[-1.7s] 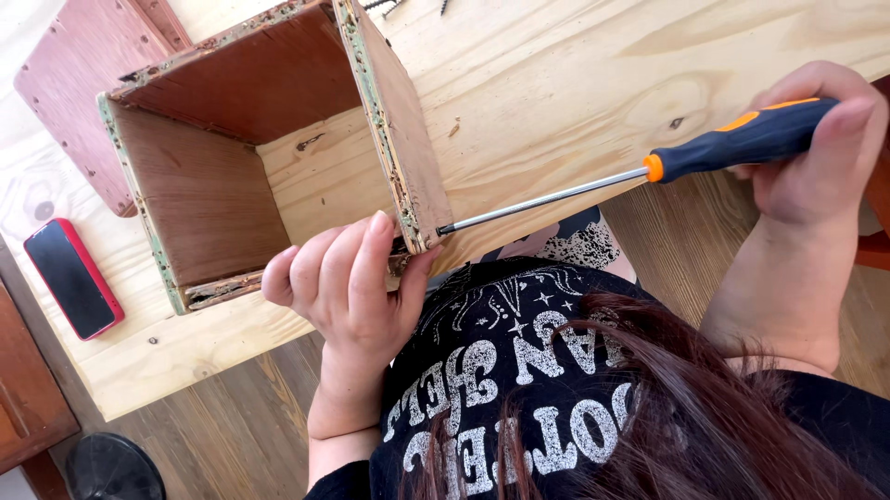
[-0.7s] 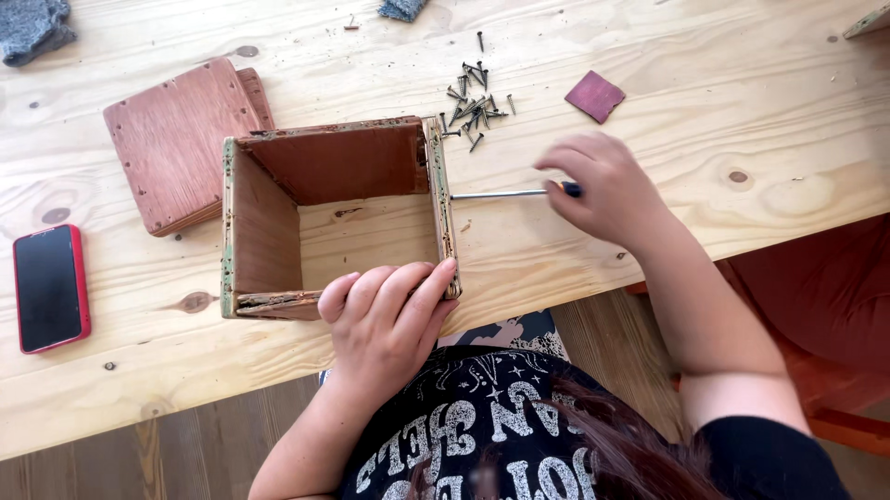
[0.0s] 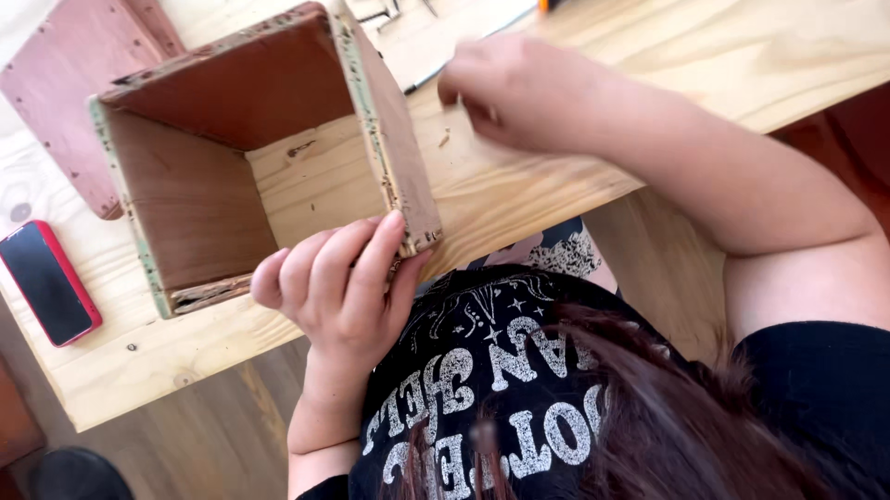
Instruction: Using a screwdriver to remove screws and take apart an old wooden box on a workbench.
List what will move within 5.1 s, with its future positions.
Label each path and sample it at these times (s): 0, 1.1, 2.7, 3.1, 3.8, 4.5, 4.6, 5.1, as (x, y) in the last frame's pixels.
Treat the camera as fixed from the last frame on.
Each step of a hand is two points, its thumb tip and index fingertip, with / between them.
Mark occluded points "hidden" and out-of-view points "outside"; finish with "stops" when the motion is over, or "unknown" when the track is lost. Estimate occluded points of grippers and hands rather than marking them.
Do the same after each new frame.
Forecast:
open wooden box: (264, 164) (289, 140) (259, 167) (284, 154) (303, 144) stops
black and orange screwdriver: (535, 10) (535, 10) hidden (634, 164) (621, 177) (623, 174) (624, 175) (620, 169)
right hand: (481, 99)/(451, 102) (449, 220)/(440, 216) unknown

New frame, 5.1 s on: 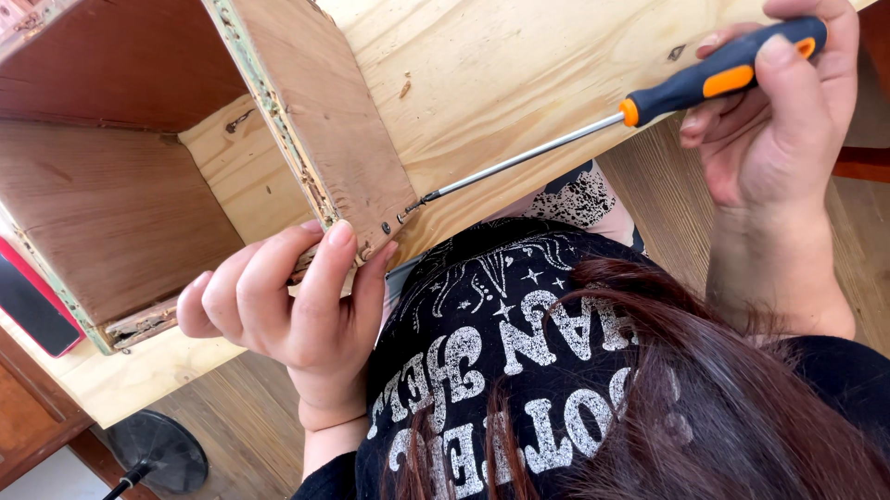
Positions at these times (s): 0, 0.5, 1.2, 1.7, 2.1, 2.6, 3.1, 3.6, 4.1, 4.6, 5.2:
open wooden box: (195, 160) (187, 166) (173, 175) (169, 177) (169, 175) (170, 172) (170, 174) (165, 176) (173, 169) (187, 158) (167, 178)
black and orange screwdriver: (629, 112) (608, 108) (598, 110) (598, 118) (598, 134) (606, 134) (598, 131) (595, 143) (593, 125) (617, 119) (609, 147)
right hand: (773, 47)/(777, 21) (813, 10)/outside outside outside outside/(747, 24) (798, 23)/outside (798, 26)/outside (823, 35)/(771, 7) (809, 16)/(738, 27) (791, 52)/outside (774, 23)/(749, 36)

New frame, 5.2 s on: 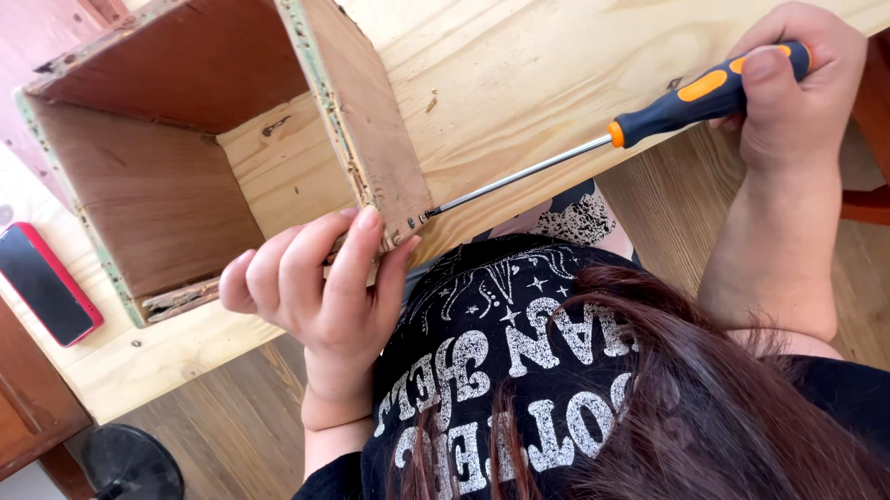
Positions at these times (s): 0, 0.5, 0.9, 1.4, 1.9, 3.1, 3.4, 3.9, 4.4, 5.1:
open wooden box: (234, 153) (195, 189) (181, 202) (181, 217) (185, 243) (147, 198) (181, 173) (177, 163) (163, 184) (150, 212)
black and orange screwdriver: (616, 135) (646, 163) (506, 141) (487, 164) stops
dark metal screw: (428, 214) hidden hidden hidden hidden (364, 293) stops
thin metal screw: hidden outside outside outside outside (416, 147) (405, 267) (403, 264) (399, 267) (398, 270)
left hand: (402, 235)/(375, 220) (401, 256)/(353, 227) (390, 268)/(338, 246) (389, 281)/(346, 242) (394, 287)/(344, 259) (306, 314)/(169, 266) (295, 326)/(151, 273) (311, 322)/(172, 263) (319, 323)/(186, 264) (337, 331)/(231, 269)
right hand: (753, 56)/(734, 69) (784, 48)/(773, 44) (667, 93)/(683, 45) outside outside (454, 198)/(446, 181) (421, 263)/(421, 252) (422, 265)/(425, 256) (406, 269)/(415, 253) (440, 242)/(431, 186)

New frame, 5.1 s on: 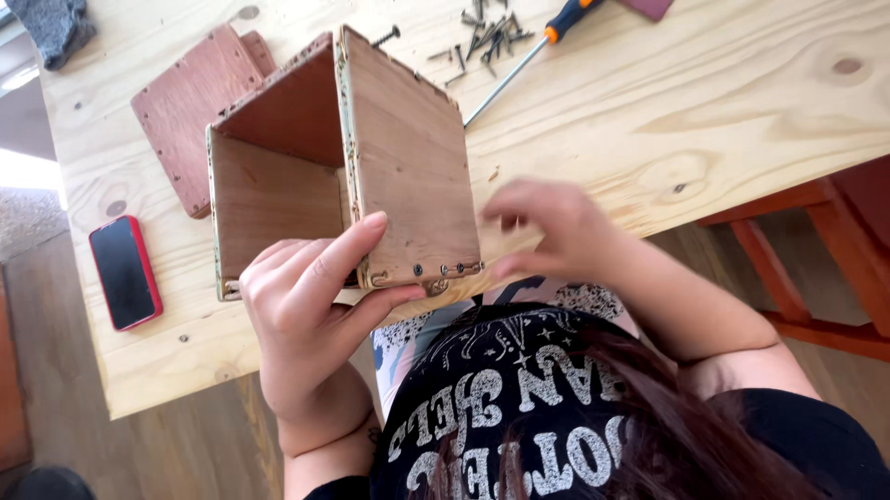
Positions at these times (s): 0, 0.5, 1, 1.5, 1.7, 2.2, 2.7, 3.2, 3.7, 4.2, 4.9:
open wooden box: (341, 174) (315, 191) (285, 215) (285, 217) (284, 218) (286, 216) (285, 215) (293, 211) (307, 210) (311, 198) (327, 185)
black and orange screwdriver: (551, 35) (559, 50) (714, 178) (681, 211) (674, 208) (670, 206) (680, 227) (665, 220) (656, 230) (635, 230) (623, 231)
thin metal screw: (476, 265) (476, 265) (476, 265) (457, 251) (455, 251) (463, 249) (460, 251) (456, 270) (470, 270) (470, 262) (469, 257)
left hand: (427, 287)/(375, 222) (425, 292)/(379, 222) (427, 260)/(367, 198) (429, 258)/(371, 197) (428, 257)/(373, 198) (428, 259)/(375, 199) (425, 262)/(372, 199) (439, 273)/(407, 212) (449, 281)/(429, 222) (450, 274)/(432, 215) (457, 260)/(440, 213)
right hand: (496, 255)/(494, 214) (617, 31)/outside (871, 159)/outside (834, 193)/(855, 165) (822, 188)/(839, 159) (809, 179)/(821, 161) (844, 225)/(857, 197) (865, 220)/(838, 140) (803, 210)/(821, 163) (787, 189)/(761, 179) (753, 217)/(733, 186)

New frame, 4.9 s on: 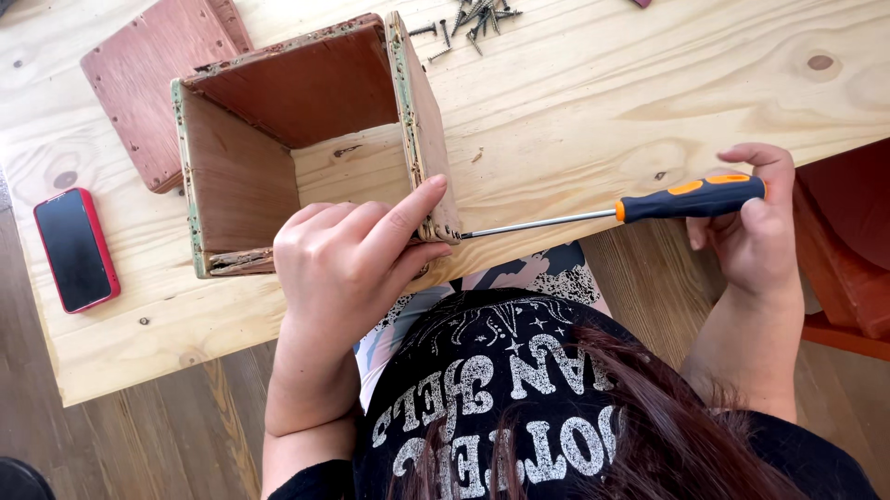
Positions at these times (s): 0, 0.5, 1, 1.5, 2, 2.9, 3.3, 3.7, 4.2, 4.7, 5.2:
open wooden box: (313, 149) (325, 153) (322, 153) (325, 150) (319, 155) (305, 146) (299, 156) (235, 166) (335, 166) (319, 163) (332, 160)
black and orange screwdriver: (620, 211) (608, 220) (605, 218) (607, 221) (668, 97) (641, 84) (650, 28) (653, 37) (657, 38) (651, 52) (663, 42)
black metal screw: (423, 29) (423, 29) (423, 29) (423, 29) (423, 29) (434, 35) (428, 42) (440, 50) (443, 49) (436, 40) hidden
left hand: (453, 235)/(437, 183) (462, 242)/(450, 193) (462, 243)/(451, 190) (466, 242)/(454, 187) (462, 241)/(456, 195) (440, 210)/(453, 188) (428, 223)/(448, 196) (369, 262)/(335, 151) (463, 93)/(416, 27) (441, 54)/(413, 39) (438, 38)/(402, 57)
right hand: (747, 201)/(726, 171) (702, 186)/(696, 197) (698, 182)/(690, 189) (688, 200)/(691, 192) (790, 83)/(760, 89) (759, 59)/(723, 70) outside (750, 25)/(733, 6) (765, 16)/(740, 10) (780, 17)/(739, 1) (757, 18)/(739, 2)

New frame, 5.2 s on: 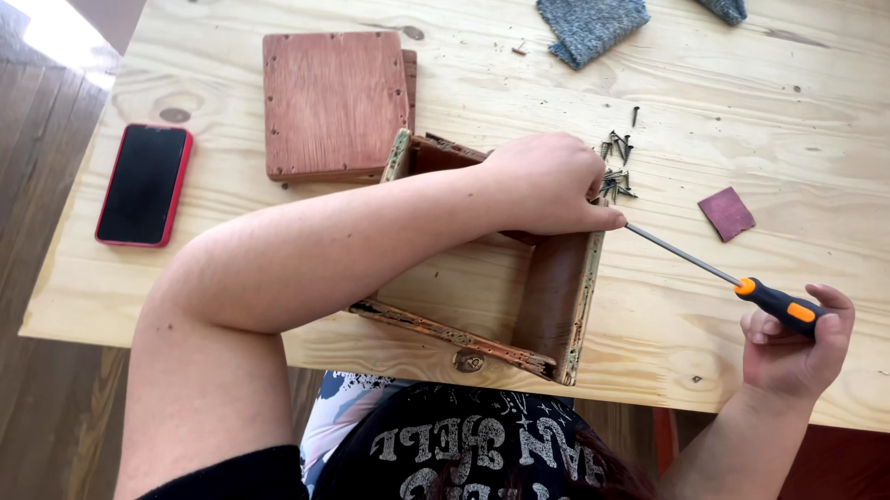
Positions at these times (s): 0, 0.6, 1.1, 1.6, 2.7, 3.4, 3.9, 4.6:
open wooden box: (480, 257) (480, 256) (476, 261) (496, 252) (498, 248) (480, 264) (486, 259) (490, 245)
black and orange screwdriver: (744, 287) (744, 281) (754, 262) (739, 258) (726, 265) (725, 260) (728, 252) (729, 251)
black metal screw: hidden hidden (617, 210) (619, 204) (595, 220) (597, 220) (603, 216) (616, 214)
left hand: (626, 223)/(574, 209) (621, 221)/(569, 209) (620, 246)/(564, 215) (624, 238)/(574, 207) (621, 243)/(569, 212) (615, 247)/(554, 214) (620, 245)/(567, 214) (608, 249)/(572, 215)
right hand: (826, 315)/(812, 294) (818, 321)/(818, 284) (862, 296)/(848, 256) (852, 278)/(821, 256) (835, 264)/(801, 254) (847, 278)/(808, 260) (835, 267)/(817, 246) (833, 271)/(826, 240)

